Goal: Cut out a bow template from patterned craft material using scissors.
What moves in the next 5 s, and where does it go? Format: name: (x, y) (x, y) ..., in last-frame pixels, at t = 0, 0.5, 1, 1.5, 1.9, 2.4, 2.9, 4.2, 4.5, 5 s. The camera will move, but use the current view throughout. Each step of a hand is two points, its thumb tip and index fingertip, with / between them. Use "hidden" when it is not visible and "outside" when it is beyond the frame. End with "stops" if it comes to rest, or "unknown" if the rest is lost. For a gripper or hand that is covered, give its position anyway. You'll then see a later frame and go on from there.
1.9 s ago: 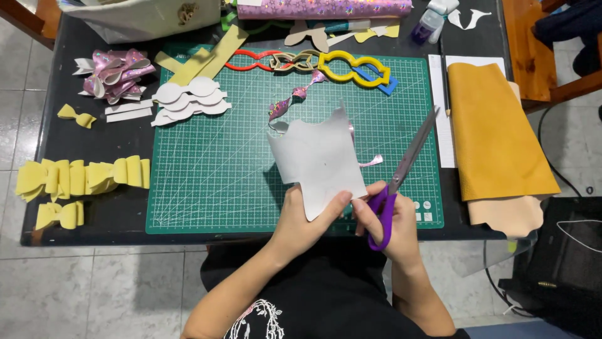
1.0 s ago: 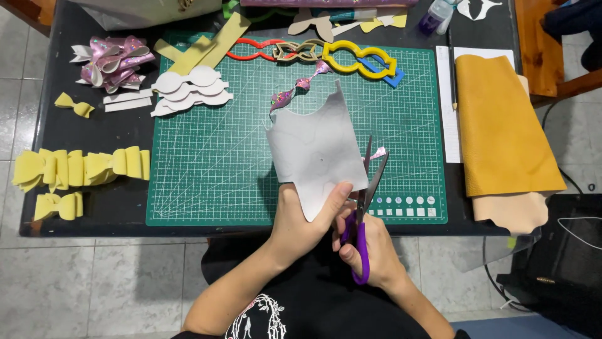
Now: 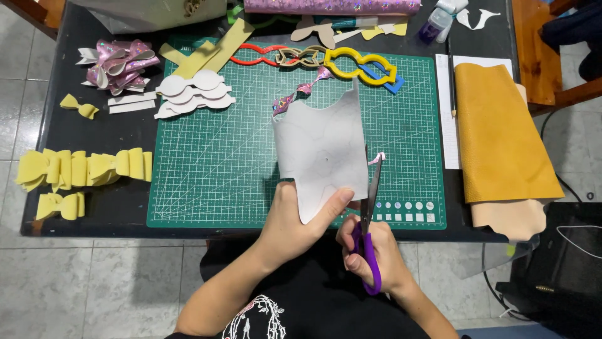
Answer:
purple-handled scissors: (365, 221) (361, 220) (365, 223) (372, 225) (375, 226) (380, 228) (379, 225) (365, 224) (368, 226) (373, 226)
pink patterned craft sheet with white backing: (323, 155) (322, 156) (328, 157) (341, 157) (345, 156) (349, 156) (343, 154) (336, 161) (344, 164) (349, 166)
left hand: (349, 195)/(352, 201) (348, 199)/(342, 189) (348, 202)/(335, 166) (351, 209)/(343, 176) (353, 210)/(339, 203) (351, 213)/(339, 214) (349, 207)/(334, 221) (344, 204)/(330, 224) (347, 211)/(322, 227) (348, 213)/(322, 233)
right hand: (348, 259)/(352, 252) (348, 263)/(345, 253) (352, 268)/(357, 255) (370, 276)/(365, 253) (377, 278)/(373, 255) (375, 276)/(385, 257) (374, 274)/(390, 254) (357, 271)/(351, 261) (366, 275)/(356, 254) (373, 275)/(375, 256)

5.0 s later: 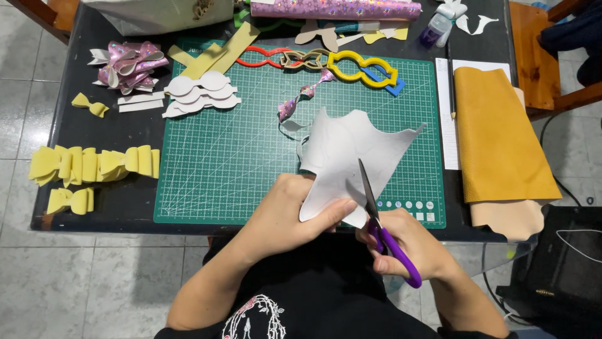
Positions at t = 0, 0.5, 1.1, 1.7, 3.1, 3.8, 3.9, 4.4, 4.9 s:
purple-handled scissors: (375, 219) (382, 221) (368, 240) (364, 239) (376, 219) (365, 215) (365, 213) (371, 216) (376, 220)
pink patterned craft sheet with white backing: (353, 160) (357, 162) (346, 165) (343, 165) (354, 165) (364, 157) (367, 156) (372, 160) (377, 164)
left hand: (351, 205)/(325, 225) (350, 208)/(327, 229) (353, 195)/(344, 222) (352, 194)/(344, 221) (350, 203)/(314, 211) (356, 195)/(346, 214) (358, 197)/(350, 215) (355, 196)/(321, 213) (353, 204)/(318, 215)
right hand: (375, 265)/(377, 250) (377, 268)/(392, 249) (358, 257)/(339, 242) (352, 251)/(326, 229) (379, 266)/(379, 254) (352, 253)/(350, 249) (359, 254)/(349, 240) (364, 264)/(363, 251) (366, 266)/(378, 256)

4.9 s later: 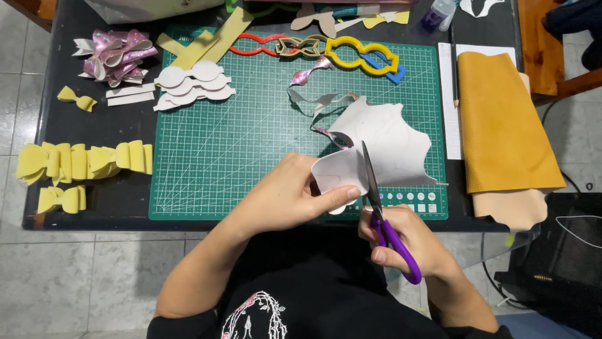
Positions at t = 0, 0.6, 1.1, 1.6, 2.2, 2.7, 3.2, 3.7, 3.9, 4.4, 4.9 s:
purple-handled scissors: (377, 209) (375, 199) (381, 197) (388, 201) (394, 199) (399, 197) (396, 191) (396, 186) (396, 186) (372, 196) (364, 206)
pink patterned craft sheet with white backing: (378, 151) (394, 138) (398, 141) (399, 144) (400, 145) (401, 143) (398, 139) (393, 134) (391, 133) (387, 144) (385, 150)
left hand: (353, 193)/(316, 205) (363, 170)/(352, 200) (360, 169)/(346, 201) (360, 171)/(343, 205) (359, 176)/(342, 205) (363, 179)/(340, 205) (367, 181)/(340, 208) (364, 178)/(343, 204) (361, 181)/(355, 197) (352, 179)/(347, 182) (349, 181)/(339, 193)
right hand: (367, 256)/(379, 245) (351, 242)/(355, 233) (364, 245)/(371, 234) (372, 248)/(387, 231) (385, 245)/(398, 226) (397, 243)/(418, 220) (405, 240)/(407, 214) (399, 232)/(417, 207) (399, 231)/(418, 207) (382, 250)/(371, 237) (358, 253)/(341, 234)

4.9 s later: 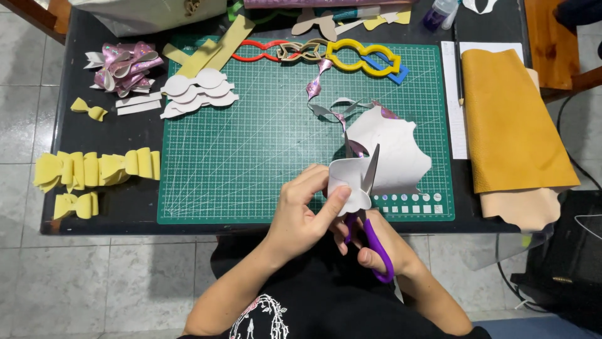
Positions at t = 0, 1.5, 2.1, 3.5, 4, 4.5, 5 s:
pink patterned craft sheet with white backing: (381, 156) (373, 152) (375, 165) (349, 157) stops
left hand: (346, 187)/(338, 200) (344, 187)/(342, 196) (346, 179)/(346, 187) (337, 187)/(333, 194) (338, 188)/(335, 194) (338, 187)/(337, 195) (342, 190)/(340, 194)
right hand: (357, 260)/(343, 240) (342, 243)/(351, 242) (343, 256)/(346, 248) (369, 257)/(338, 245) (363, 257)/(344, 246) (356, 253)/(337, 234) (357, 259)/(354, 249)

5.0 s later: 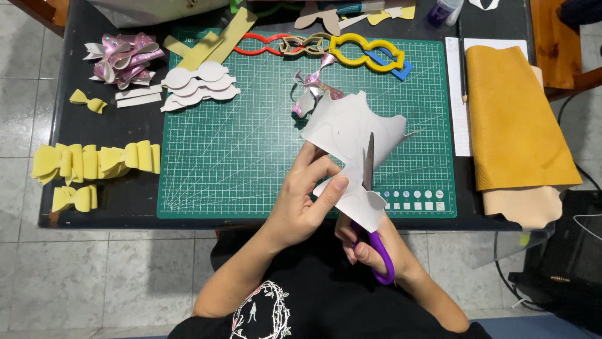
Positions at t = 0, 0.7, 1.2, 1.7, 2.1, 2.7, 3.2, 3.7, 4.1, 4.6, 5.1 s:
purple-handled scissors: (368, 209) (371, 211) (373, 199) (369, 192) (366, 194) (365, 197) (369, 194) (374, 197) (369, 195) (355, 191) (363, 194)
pink patterned craft sheet with white backing: (354, 147) (356, 151) (372, 146) (374, 138) (368, 141) (378, 150) (380, 151) (381, 160) (378, 157) (364, 158) (363, 160)
left hand: (343, 180)/(342, 185) (344, 187)/(336, 194) (352, 185)/(354, 173) (352, 169)/(362, 166) (345, 168)/(356, 165) (341, 166)/(353, 157) (347, 167)/(360, 164) (347, 172)/(358, 173) (329, 162)/(337, 173) (338, 162)/(335, 186) (342, 164)/(336, 178)
right hand: (357, 250)/(354, 241) (362, 256)/(366, 252) (348, 239)/(339, 229) (351, 236)/(341, 237) (353, 237)/(357, 237) (346, 238)/(355, 236) (359, 235)/(357, 228) (367, 244)/(374, 234) (352, 235)/(358, 228) (335, 235)/(332, 222) (349, 242)/(351, 229)

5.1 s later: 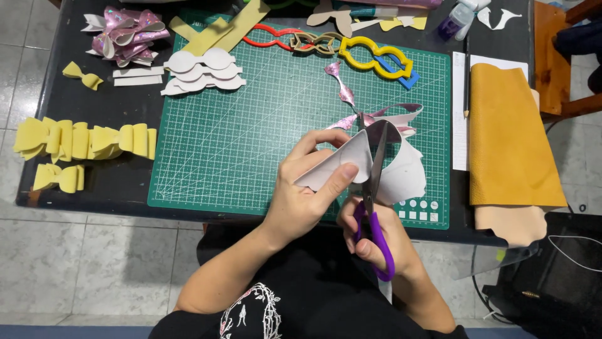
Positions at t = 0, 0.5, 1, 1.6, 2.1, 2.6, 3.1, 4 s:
purple-handled scissors: (368, 199) (376, 199) (380, 199) (383, 201) (361, 200) (362, 201) (366, 203) (377, 206)
pink patterned craft sheet with white backing: (376, 164) (375, 165) (377, 165) (380, 165) (381, 172) (382, 172) (379, 173) (386, 178)
left hand: (354, 167)/(344, 180) (356, 170)/(340, 181) (357, 177)/(353, 184) (360, 179)/(363, 168) (360, 174)/(349, 189) (360, 174)/(346, 197) (357, 174)/(345, 193) (361, 188)/(343, 203)
right hand: (351, 248)/(350, 233) (359, 252)/(369, 236) (382, 249)/(382, 234) (384, 252)/(392, 235) (350, 251)/(328, 232) (358, 245)/(332, 233) (356, 253)/(339, 235) (366, 264)/(378, 244)

